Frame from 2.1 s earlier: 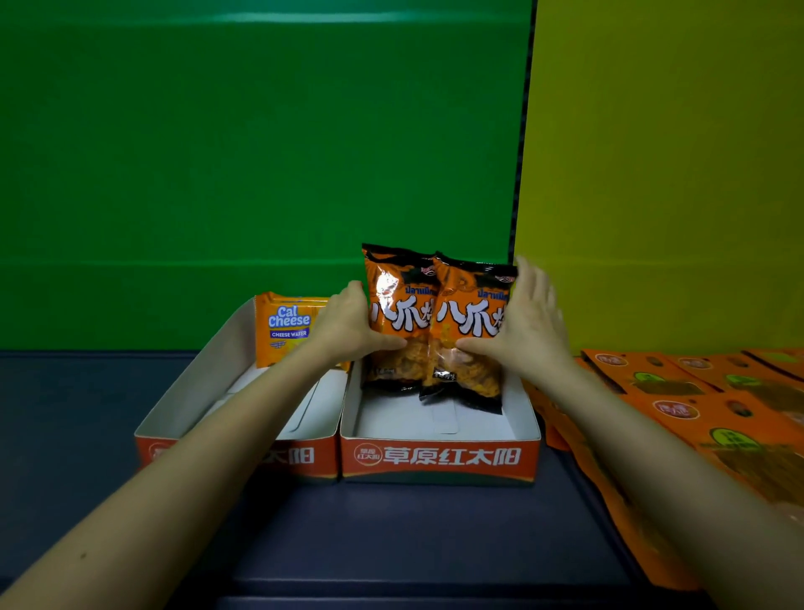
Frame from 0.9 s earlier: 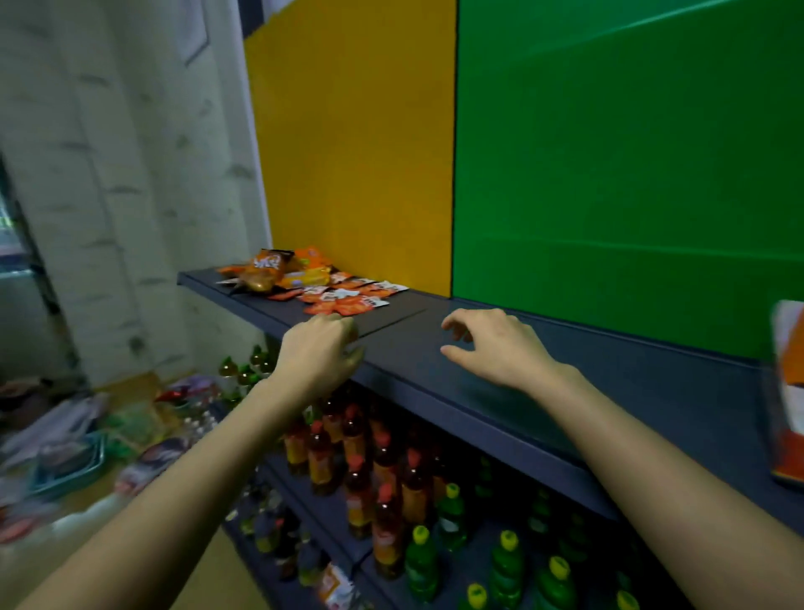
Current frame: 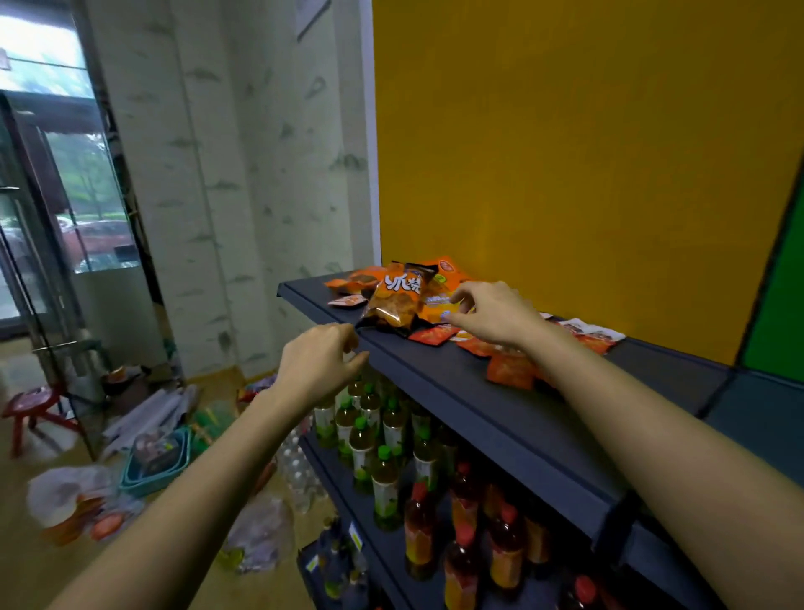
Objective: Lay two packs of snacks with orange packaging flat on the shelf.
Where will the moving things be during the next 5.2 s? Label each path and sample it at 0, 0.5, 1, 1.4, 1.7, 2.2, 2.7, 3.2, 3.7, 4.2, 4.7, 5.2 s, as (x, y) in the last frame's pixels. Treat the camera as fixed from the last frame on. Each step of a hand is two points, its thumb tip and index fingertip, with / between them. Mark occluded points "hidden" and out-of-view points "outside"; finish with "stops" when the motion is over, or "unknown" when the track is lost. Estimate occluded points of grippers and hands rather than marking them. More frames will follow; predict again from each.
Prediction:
black-edged orange snack bag: (398, 297) (388, 291) (378, 290) (386, 271) (407, 264) (419, 266) (424, 258) (481, 270) hidden hidden hidden hidden
black-edged orange snack bag: hidden (379, 281) (379, 281) (379, 281) (381, 278) (390, 280) (382, 242) (426, 227) outside hidden hidden hidden
left hand: (370, 342)/(357, 338) (346, 299)/(340, 298) (346, 281)/(346, 281) (366, 267)/(371, 267) (388, 267)/(381, 279) (403, 279)/(401, 273) (402, 244)/(390, 224) (455, 229)/(451, 198) outside unknown
right hand: (441, 314)/(447, 301) (395, 286)/(428, 304) (373, 292)/(396, 284) (382, 272)/(412, 263) (402, 263)/(440, 253) (417, 263)/(458, 254) (422, 259)/(458, 258) (487, 273)/(536, 267) unknown

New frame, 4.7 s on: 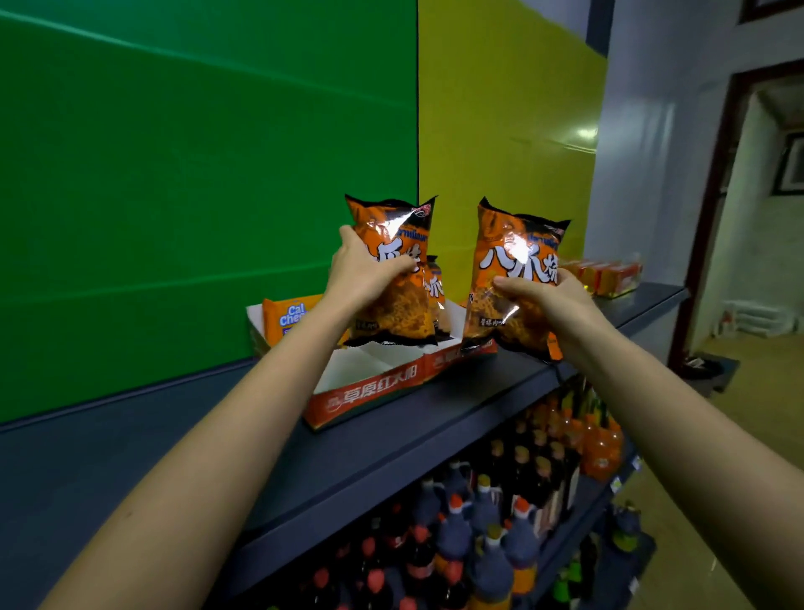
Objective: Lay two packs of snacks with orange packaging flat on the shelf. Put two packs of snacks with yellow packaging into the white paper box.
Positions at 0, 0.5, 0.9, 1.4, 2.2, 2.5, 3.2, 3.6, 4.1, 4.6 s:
black-edged orange snack bag: (515, 278) (503, 246) (466, 261) (447, 300) stops
black-edged orange snack bag: (392, 270) (416, 273) (406, 311) stops
left hand: (416, 256)/(369, 236) (437, 259)/(390, 248) (428, 303)/(385, 283) (422, 291)/(387, 282) (257, 358)/(227, 363) outside unknown
right hand: (488, 272)/(525, 260) (489, 247)/(502, 236) (460, 269)/(455, 257) (442, 309)/(455, 275) (332, 344)/(309, 325) (11, 527)/outside unknown

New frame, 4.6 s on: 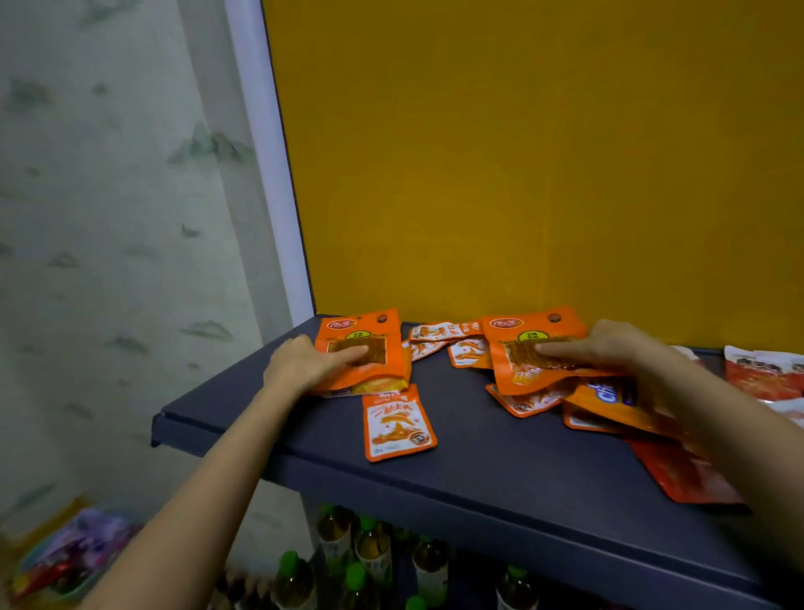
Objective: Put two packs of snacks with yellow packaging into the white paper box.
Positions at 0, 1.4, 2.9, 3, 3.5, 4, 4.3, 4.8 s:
flat orange snack packet: (358, 348) (623, 303) hidden hidden hidden hidden hidden hidden
flat orange snack packet: (540, 351) outside hidden hidden hidden hidden hidden hidden
left hand: (367, 341)/(325, 356) (598, 314)/(604, 312) unknown
right hand: (536, 345)/(582, 355) outside unknown

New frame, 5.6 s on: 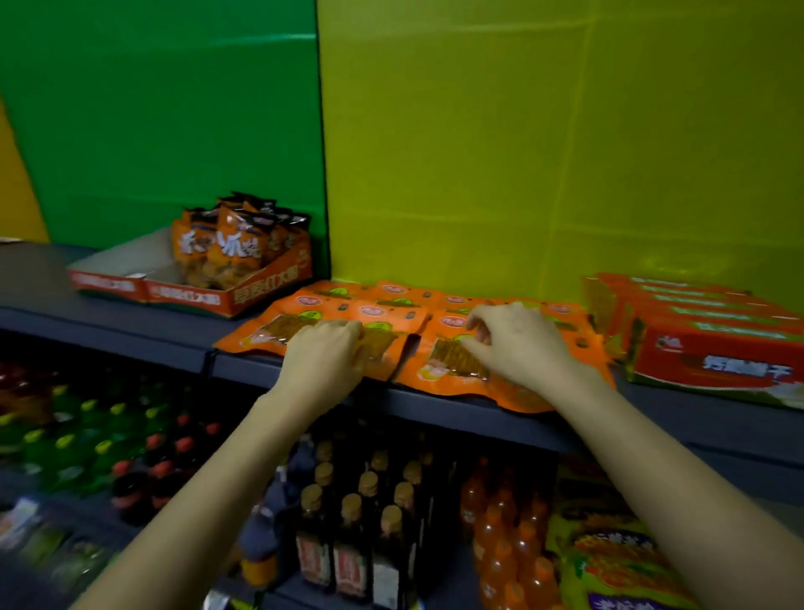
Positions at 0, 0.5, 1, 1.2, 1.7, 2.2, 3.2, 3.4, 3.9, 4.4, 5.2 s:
left hand: (374, 335)/(357, 333) (94, 358)/(86, 353) outside outside outside outside outside outside outside outside outside
right hand: (459, 333)/(463, 320) (176, 345)/(180, 327) outside outside outside outside outside outside outside outside outside

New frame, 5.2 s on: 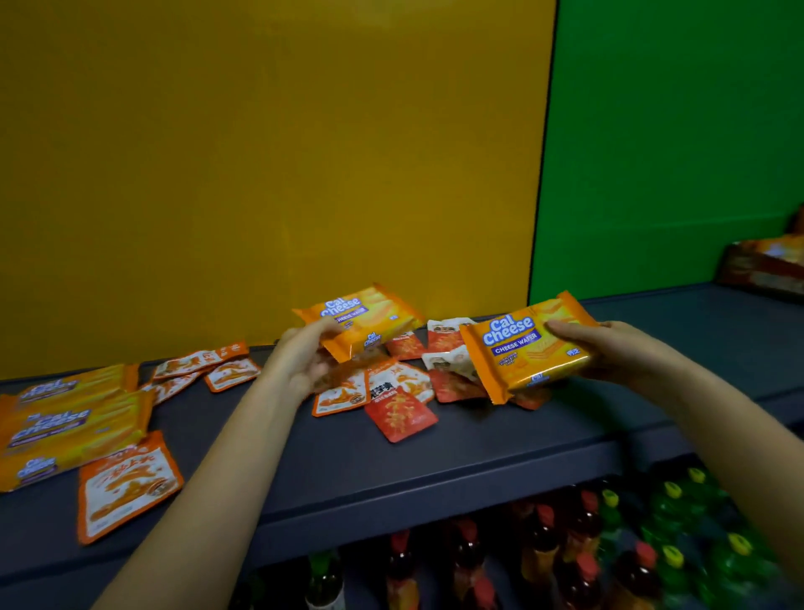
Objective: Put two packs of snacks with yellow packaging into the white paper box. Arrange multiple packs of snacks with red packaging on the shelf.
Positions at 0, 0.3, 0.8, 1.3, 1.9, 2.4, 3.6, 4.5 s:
yellow Cal Cheese wafer pack: (530, 346) (681, 353) outside outside outside outside outside hidden
yellow Cal Cheese wafer pack: (359, 321) (508, 324) outside outside outside outside outside hidden
left hand: (345, 332)/(346, 328) (487, 332)/(490, 323) (778, 358)/(785, 349) outside outside (788, 254)/(768, 245) (775, 270)/(761, 269) (763, 407)/(729, 403)
right hand: (547, 328)/(547, 340) (707, 336)/(705, 351) outside outside outside outside outside (760, 356)/(717, 341)

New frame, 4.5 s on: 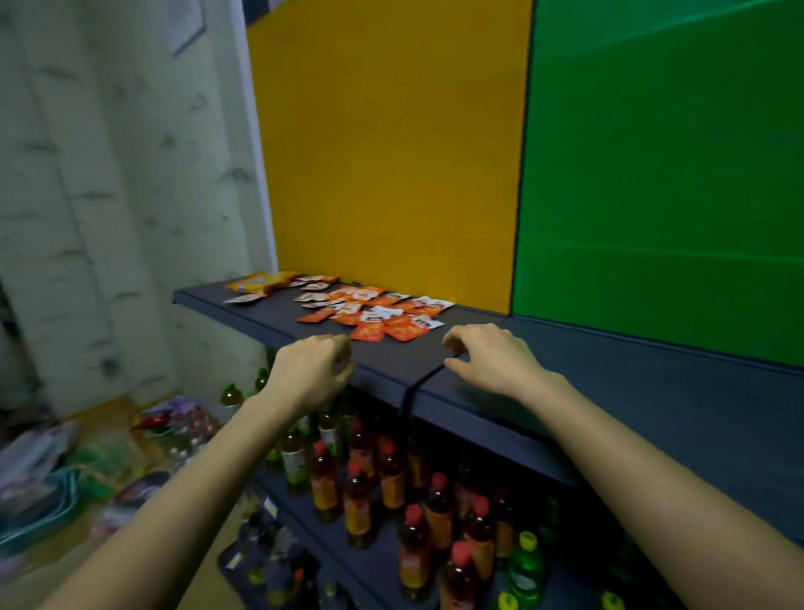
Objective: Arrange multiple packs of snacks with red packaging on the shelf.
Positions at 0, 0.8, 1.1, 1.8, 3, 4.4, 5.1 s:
yellow Cal Cheese wafer pack: (254, 284) (254, 284) (254, 284) (249, 281) (265, 270) (716, 539) outside
yellow Cal Cheese wafer pack: (273, 277) (273, 277) (273, 277) (273, 277) (261, 250) (619, 358) outside
left hand: (354, 355)/(347, 345) (203, 312)/(199, 310) (203, 285)/(200, 287) (246, 268)/(246, 275) (260, 247)/(265, 245) (605, 342)/(625, 341) outside
right hand: (442, 355)/(440, 336) (262, 294)/(270, 290) (258, 277)/(271, 280) (241, 275)/(279, 281) (267, 260)/(284, 266) (730, 524)/outside unknown

